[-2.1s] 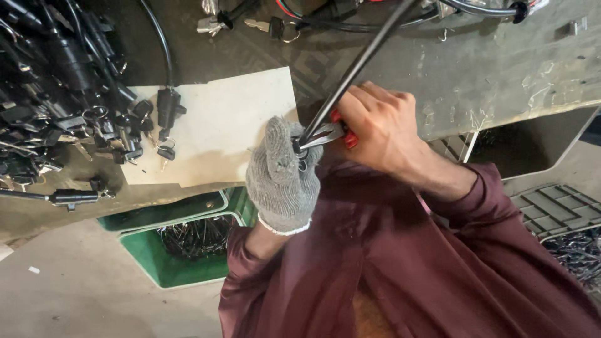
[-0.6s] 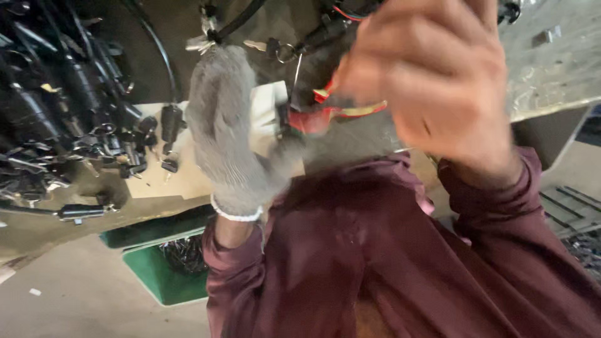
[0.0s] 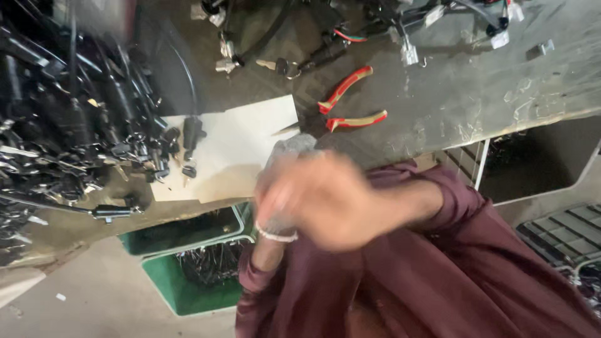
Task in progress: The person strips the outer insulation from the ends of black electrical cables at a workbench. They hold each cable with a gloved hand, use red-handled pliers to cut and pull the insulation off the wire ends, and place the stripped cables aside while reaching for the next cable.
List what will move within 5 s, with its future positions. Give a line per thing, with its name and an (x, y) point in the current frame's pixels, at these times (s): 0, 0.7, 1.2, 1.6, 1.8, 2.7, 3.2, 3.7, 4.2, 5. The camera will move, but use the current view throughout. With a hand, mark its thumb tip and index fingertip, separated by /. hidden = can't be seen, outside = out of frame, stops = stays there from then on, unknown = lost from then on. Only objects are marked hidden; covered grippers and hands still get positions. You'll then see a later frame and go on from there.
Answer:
red and yellow needle-nose pliers: (333, 111) (333, 111) (333, 111) (333, 111) (333, 111) (333, 111) (333, 111) (331, 116) (336, 136) (336, 143)
black key switch with cable: (286, 169) (351, 157) (353, 181) (326, 134) (331, 139) (348, 145) (339, 166) (285, 151) (307, 173) (309, 168)
left hand: (318, 178)/(316, 164) (343, 170)/(343, 143) (368, 201)/(360, 172) (301, 149)/(292, 131) (307, 155)/(295, 135) (343, 153)/(336, 120) (340, 178)/(341, 165) (287, 153)/(289, 128) (291, 166)/(295, 132) (329, 170)/(291, 134)
right hand: (284, 182)/(274, 192) (386, 166)/(366, 140) outside/(518, 90) (330, 150)/(324, 130) (337, 152)/(325, 126) (345, 147)/(337, 148) (343, 181)/(326, 165) (335, 143)/(348, 92) (329, 149)/(334, 127) (318, 143)/(342, 127)

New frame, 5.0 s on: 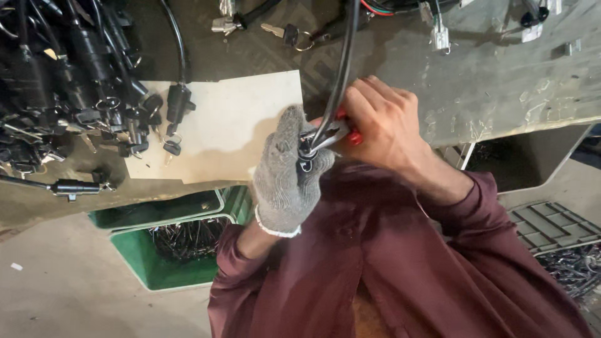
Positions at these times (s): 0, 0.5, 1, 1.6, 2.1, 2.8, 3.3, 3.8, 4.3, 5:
red and yellow needle-nose pliers: (342, 129) (351, 133) (348, 137) (343, 105) (374, 89) stops
black key switch with cable: (306, 153) (309, 150) (320, 181) (148, 158) hidden hidden hidden hidden hidden hidden
black key switch with cable: hidden hidden hidden hidden hidden (283, 142) (303, 150) (394, 194) (293, 108) (331, 122)
left hand: (326, 156)/(290, 114) (317, 150)/(290, 125) (336, 187)/(326, 129) (194, 133)/(146, 102) (334, 113)/(301, 56) (282, 158)/(297, 156) (285, 151)/(298, 139) (396, 198)/(412, 188) (281, 105)/(287, 87) (325, 146)/(315, 124)
right hand: (316, 126)/(345, 111) (335, 121)/(360, 118) (327, 138)/(342, 119) (331, 133)/(342, 86) (397, 74)/(396, 58) (264, 178)/(239, 185) (306, 170)/(317, 159) outside/(505, 203) (329, 110)/(318, 95) (342, 128)/(329, 105)

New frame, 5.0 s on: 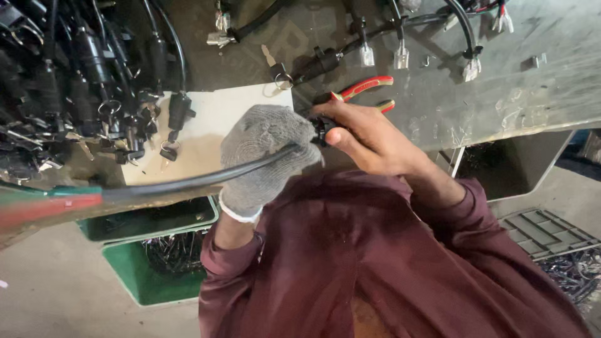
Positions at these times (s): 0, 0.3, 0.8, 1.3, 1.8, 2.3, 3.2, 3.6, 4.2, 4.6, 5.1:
red and yellow needle-nose pliers: (349, 98) (349, 98) (349, 98) (349, 98) (349, 98) (340, 105) (332, 128) (330, 135) (334, 140) (332, 143) (320, 130)
black key switch with cable: (321, 131) (325, 124) (328, 139) (331, 148) (332, 159) (270, 122) (296, 165) (286, 164) (297, 153) (308, 183) (274, 157)
left hand: (316, 153)/(306, 132) (316, 139)/(298, 123) (326, 151)/(306, 124) (324, 159)/(328, 119) (329, 178)/(330, 165) (275, 128)/(289, 111) (307, 175)/(284, 106) (315, 166)/(266, 119) (297, 149)/(278, 120) (323, 205)/(325, 143) (269, 151)/(255, 124)
right hand: (332, 136)/(320, 115) (327, 138)/(320, 109) (329, 149)/(323, 118) (328, 152)/(316, 146) (337, 180)/(315, 166) (326, 157)/(333, 99) (315, 131)/(333, 117) (320, 148)/(321, 115) (326, 157)/(335, 123) (314, 157)/(326, 132) (317, 142)/(322, 112)

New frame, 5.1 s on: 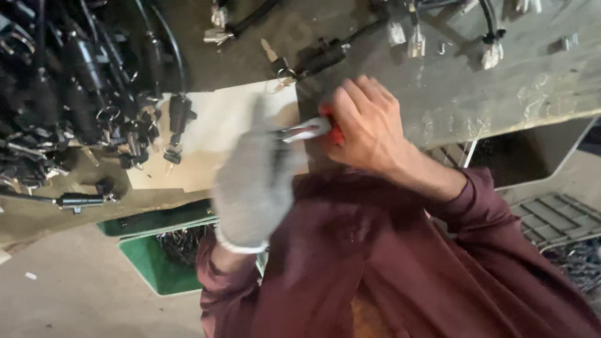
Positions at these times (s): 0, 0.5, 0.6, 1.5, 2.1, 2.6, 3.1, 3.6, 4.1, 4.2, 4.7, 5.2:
red and yellow needle-nose pliers: (327, 125) (350, 94) stops
black key switch with cable: (322, 58) (325, 88) (318, 131) (331, 126) (340, 168) (311, 154) (372, 179) (318, 111) (332, 124) (337, 127) (338, 127) (335, 133)
left hand: (275, 149)/(259, 121) (333, 122)/(302, 70) (338, 149)/(322, 110) (337, 121)/(317, 83) (331, 160)/(317, 128) (284, 156)/(303, 170) (388, 191)/(387, 173) (299, 116)/(285, 99) (324, 149)/(300, 131) (328, 151)/(307, 133) (330, 145)/(312, 129) (325, 144)/(310, 121)
right hand: (325, 136)/(329, 104) (353, 79)/(345, 64) (349, 98)/(362, 74) (329, 92)/(353, 109) (320, 217)/(300, 196) (350, 163)/(351, 110) (491, 171)/(522, 168) (335, 119)/(325, 95) (335, 151)/(326, 105) (337, 153)/(334, 103) (340, 138)/(331, 105) (331, 146)/(329, 111)

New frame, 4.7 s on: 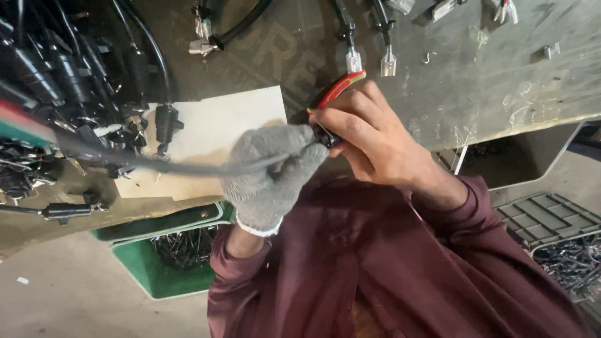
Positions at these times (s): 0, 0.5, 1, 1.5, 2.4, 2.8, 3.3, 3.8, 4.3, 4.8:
black key switch with cable: (326, 135) (323, 141) (319, 138) (318, 138) (327, 122) (332, 123) (321, 156) (322, 134) (322, 147) (309, 125)
left hand: (320, 152)/(302, 136) (314, 151)/(299, 129) (307, 143)/(277, 113) (312, 146)/(292, 127) (311, 133)/(294, 105) (321, 143)/(301, 104) (318, 179)/(321, 144) (325, 145)/(326, 129) (320, 167)/(311, 124) (311, 143)/(302, 108)
right hand: (330, 144)/(319, 113) (320, 153)/(318, 119) (315, 150)/(320, 116) (326, 150)/(321, 124) (330, 132)/(332, 101) (334, 139)/(323, 131) (328, 162)/(308, 147) (335, 146)/(312, 114) (342, 135)/(332, 123) (332, 127)/(328, 113)

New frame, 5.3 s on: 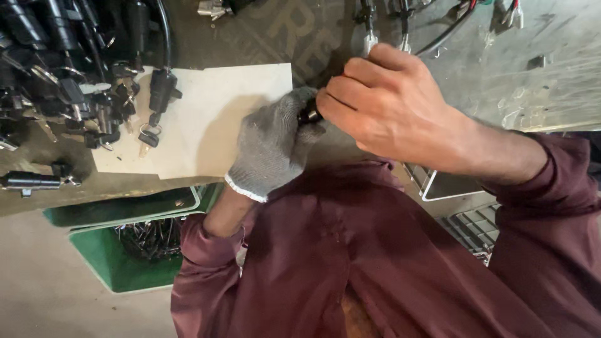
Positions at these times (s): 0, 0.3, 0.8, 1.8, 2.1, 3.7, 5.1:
red and yellow needle-nose pliers: (347, 88) (347, 88) (357, 88) (318, 117) (325, 121) (333, 75) (333, 75)
black key switch with cable: (311, 113) (265, 151) (276, 138) (275, 150) (282, 149) hidden hidden
left hand: (319, 129)/(308, 94) (250, 141)/(269, 126) (253, 123)/(286, 102) (308, 165)/(264, 98) (309, 150)/(260, 108) (235, 104)/(174, 58) (277, 141)/(304, 122)
right hand: (342, 115)/(328, 106) (290, 122)/(294, 73) (349, 116)/(374, 72) (315, 124)/(320, 94) (317, 128)/(328, 100) unknown

